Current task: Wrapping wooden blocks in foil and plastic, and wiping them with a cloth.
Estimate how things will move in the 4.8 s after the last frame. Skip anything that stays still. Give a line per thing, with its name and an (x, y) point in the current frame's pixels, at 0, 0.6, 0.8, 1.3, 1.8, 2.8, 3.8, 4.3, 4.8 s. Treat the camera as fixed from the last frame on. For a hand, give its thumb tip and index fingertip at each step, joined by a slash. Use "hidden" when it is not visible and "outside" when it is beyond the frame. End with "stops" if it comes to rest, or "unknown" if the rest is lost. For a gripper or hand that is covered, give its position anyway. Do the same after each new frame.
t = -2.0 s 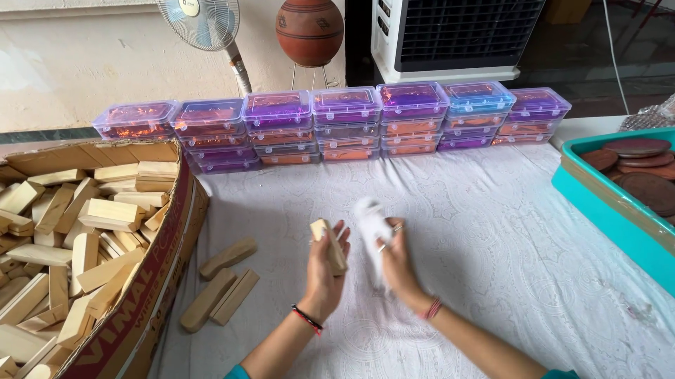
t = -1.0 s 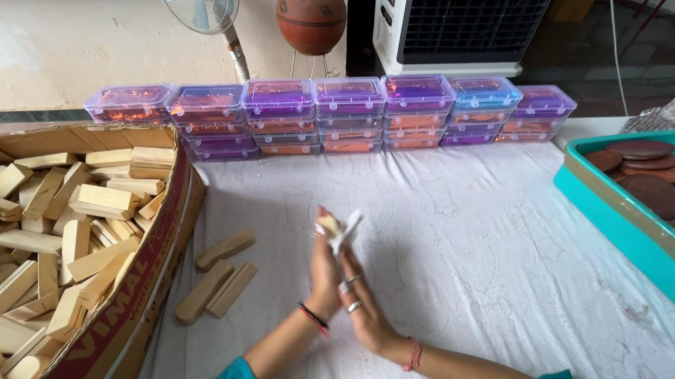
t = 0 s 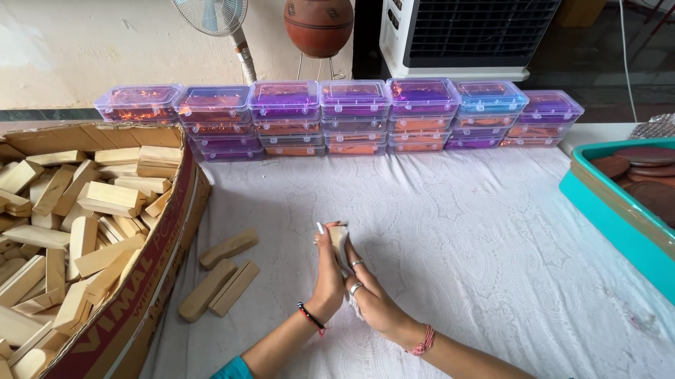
white cloth: (344, 258) (369, 269) (379, 221) (393, 243) (348, 291) (362, 246) (468, 218) (387, 218) (379, 200)
pale wooden block: (339, 248) (339, 225) (349, 226) (370, 256) (367, 278) (329, 230) (437, 202) (373, 235) (362, 205)
grooved wooden block: (234, 288) (234, 288) (234, 288) (234, 288) (234, 288) (234, 288) (251, 274) (288, 280) (293, 263)
left hand: (323, 233)/(337, 224) (353, 237)/(333, 202) (354, 248)/(345, 225) (376, 262)/(364, 244) (364, 258)/(372, 255) (301, 210)/(333, 222) (254, 268)/(253, 256) (283, 271)/(285, 268) (295, 266)/(292, 258)
right hand: (350, 274)/(349, 238) (373, 244)/(369, 237) (386, 229)/(370, 222) (404, 214)/(391, 211) (399, 271)/(358, 265) (365, 245)/(357, 225) (459, 209)/(463, 201) (395, 217)/(383, 217) (375, 205)/(371, 199)

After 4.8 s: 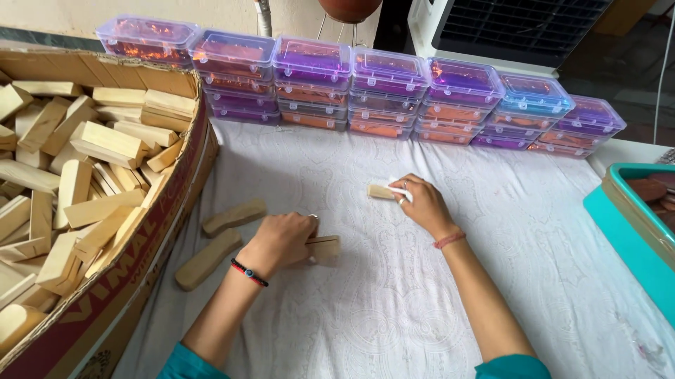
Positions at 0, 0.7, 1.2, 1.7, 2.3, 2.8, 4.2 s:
white cloth: (401, 191) (351, 227) (382, 222) (381, 234) (382, 251) (365, 221) (379, 229)
pale wooden block: (386, 194) (409, 184) stops
grooved wooden block: (317, 247) (341, 251) (358, 253) (358, 260) (362, 239) (357, 257) (354, 256)
left hand: (307, 246)/(305, 238) (349, 227)/(368, 225) (326, 219)/(367, 227) (330, 220)/(370, 234) (361, 233)/(367, 226) (352, 237)/(372, 236) (327, 224)/(372, 233)
right hand: (396, 196)/(392, 188) (366, 259)/(352, 236) (372, 252)/(373, 216) (364, 268)/(363, 232) (388, 249)/(383, 231) (370, 266)/(356, 237) (374, 266)/(363, 243)

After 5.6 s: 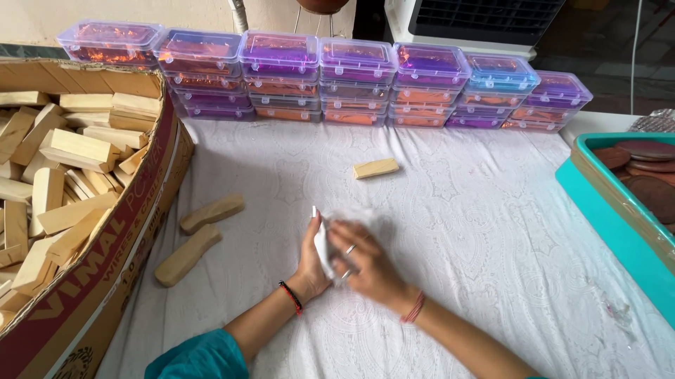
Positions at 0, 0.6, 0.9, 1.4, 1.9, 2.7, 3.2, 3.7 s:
white cloth: (330, 242) (343, 246) (378, 219) (351, 218) (357, 211) (353, 248) (362, 228) (384, 212)
grooved wooden block: hidden hidden (357, 238) (339, 256) (344, 242) (353, 219) (339, 211) (351, 214)
left hand: (312, 213)/(351, 222) (334, 218)/(364, 230) (347, 219)/(362, 218) (332, 220)/(351, 227) (346, 224)/(359, 227) (352, 236)/(350, 221) (331, 217)/(351, 220) (350, 219)/(364, 214)
right hand: (335, 255)/(328, 232) (344, 259)/(347, 231) (384, 220)/(377, 211) (353, 242)/(334, 230) (358, 236)/(351, 207) (360, 241)/(359, 220) (365, 235)/(355, 213) (395, 220)/(380, 199)

